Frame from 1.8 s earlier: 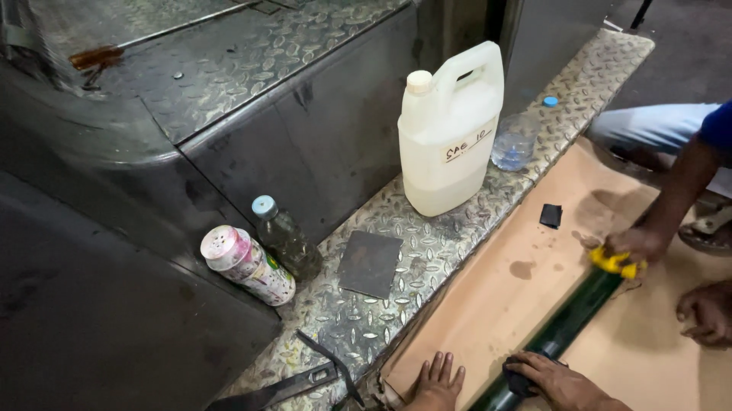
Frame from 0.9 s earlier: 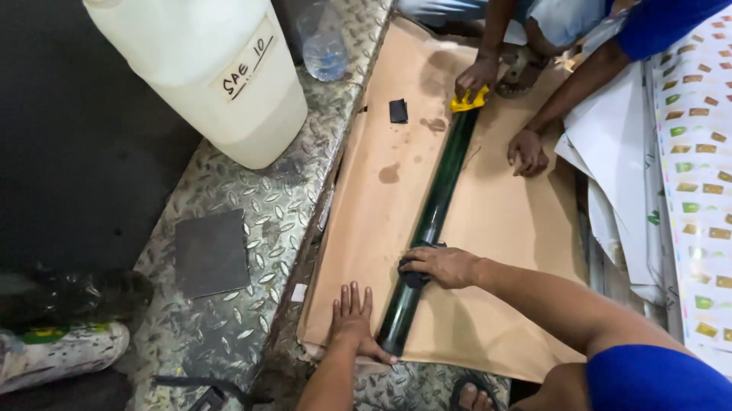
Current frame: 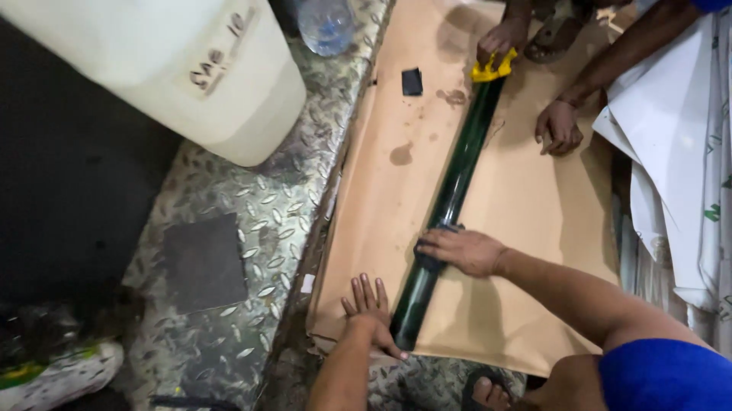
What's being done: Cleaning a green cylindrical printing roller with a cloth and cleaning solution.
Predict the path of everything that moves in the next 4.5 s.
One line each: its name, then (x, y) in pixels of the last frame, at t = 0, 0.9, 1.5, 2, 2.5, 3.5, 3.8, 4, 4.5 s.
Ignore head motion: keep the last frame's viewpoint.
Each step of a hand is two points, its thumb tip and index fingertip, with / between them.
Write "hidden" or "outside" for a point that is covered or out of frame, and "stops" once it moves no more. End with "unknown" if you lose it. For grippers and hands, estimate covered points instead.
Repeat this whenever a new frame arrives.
dark blue cloth: (433, 248) (451, 209) (466, 198) (448, 207) (477, 156) (422, 284) (459, 171) (423, 274) (437, 235)
right hand: (441, 263)/(418, 244) (457, 221)/(451, 193) (474, 201)/(469, 179) (455, 205)/(442, 200) (478, 156)/(470, 138) (430, 280)/(414, 271) (459, 192)/(447, 179) (421, 294)/(399, 295) (436, 250)/(413, 240)

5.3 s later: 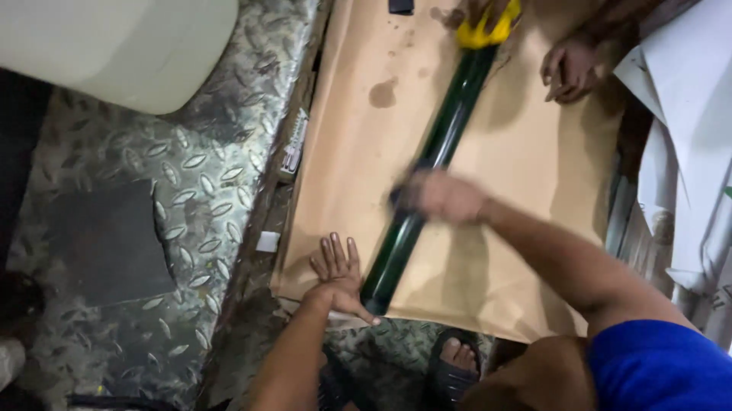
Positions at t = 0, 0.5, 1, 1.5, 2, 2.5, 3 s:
dark blue cloth: (409, 191) (381, 266) (394, 246) (417, 216) (391, 247) (397, 244) (387, 260)
right hand: (418, 205)/(400, 211) (396, 284)/(370, 283) (400, 288)/(375, 281) (428, 233)/(402, 226) (397, 264)/(371, 264) (405, 258)/(378, 255) (402, 270)/(382, 263)

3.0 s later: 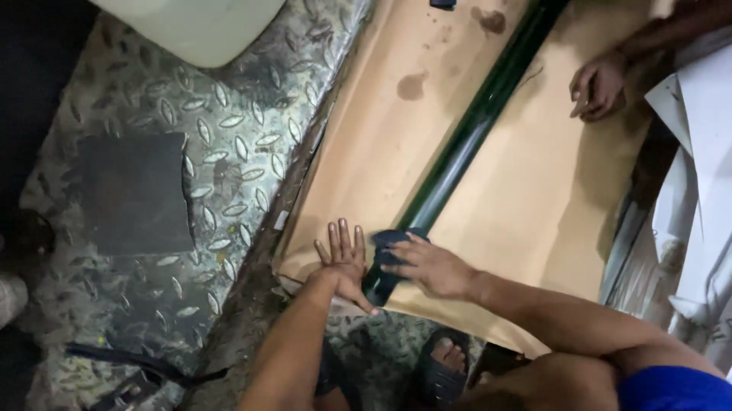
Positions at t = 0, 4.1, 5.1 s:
dark blue cloth: (393, 251) (411, 258) (451, 184)
right hand: (408, 263)/(387, 254) (421, 269)/(393, 246) (463, 170)/(443, 145)

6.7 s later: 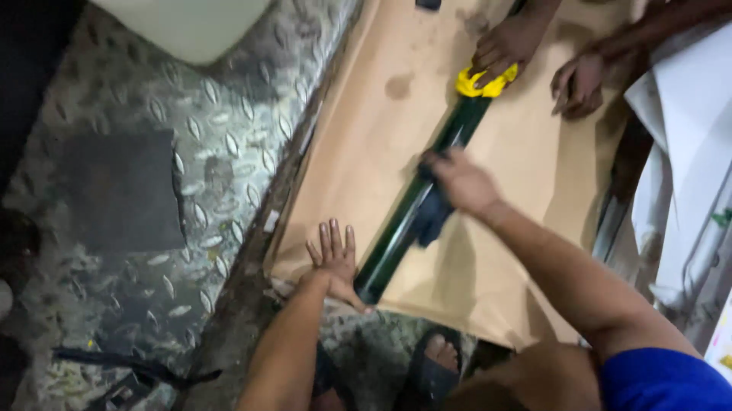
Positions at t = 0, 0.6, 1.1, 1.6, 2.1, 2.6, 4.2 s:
dark blue cloth: (432, 202) (423, 208) (414, 210) (416, 211) (415, 212) (415, 210) (446, 198)
right hand: (445, 180)/(429, 165) (418, 219)/(401, 194) (410, 221)/(400, 199) (412, 222)/(402, 201) (413, 221)/(405, 202) (413, 220)/(404, 200) (446, 195)/(426, 185)

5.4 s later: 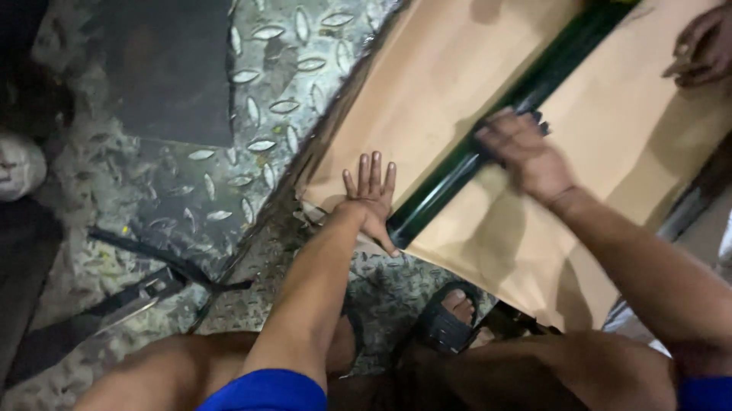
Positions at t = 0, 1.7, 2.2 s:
dark blue cloth: (503, 135) (576, 71) (453, 183)
left hand: (395, 256)/(388, 164) (384, 248)/(384, 159) (381, 253)/(384, 165)
right hand: (491, 163)/(469, 137) (575, 79)/(587, 24) (443, 182)/(436, 171)

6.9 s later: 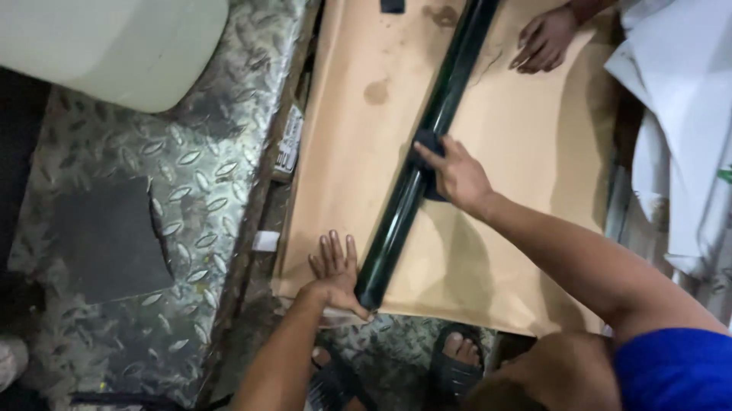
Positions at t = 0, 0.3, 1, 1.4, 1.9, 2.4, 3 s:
dark blue cloth: (430, 162) (442, 144) (414, 170) (422, 199) (428, 206) (408, 220) (406, 243)
right hand: (440, 170)/(416, 146) (448, 110)/(428, 91) (422, 180)/(397, 157) (418, 164)/(405, 155) (436, 179)/(405, 149) (423, 204)/(401, 175) (416, 219)/(391, 185)

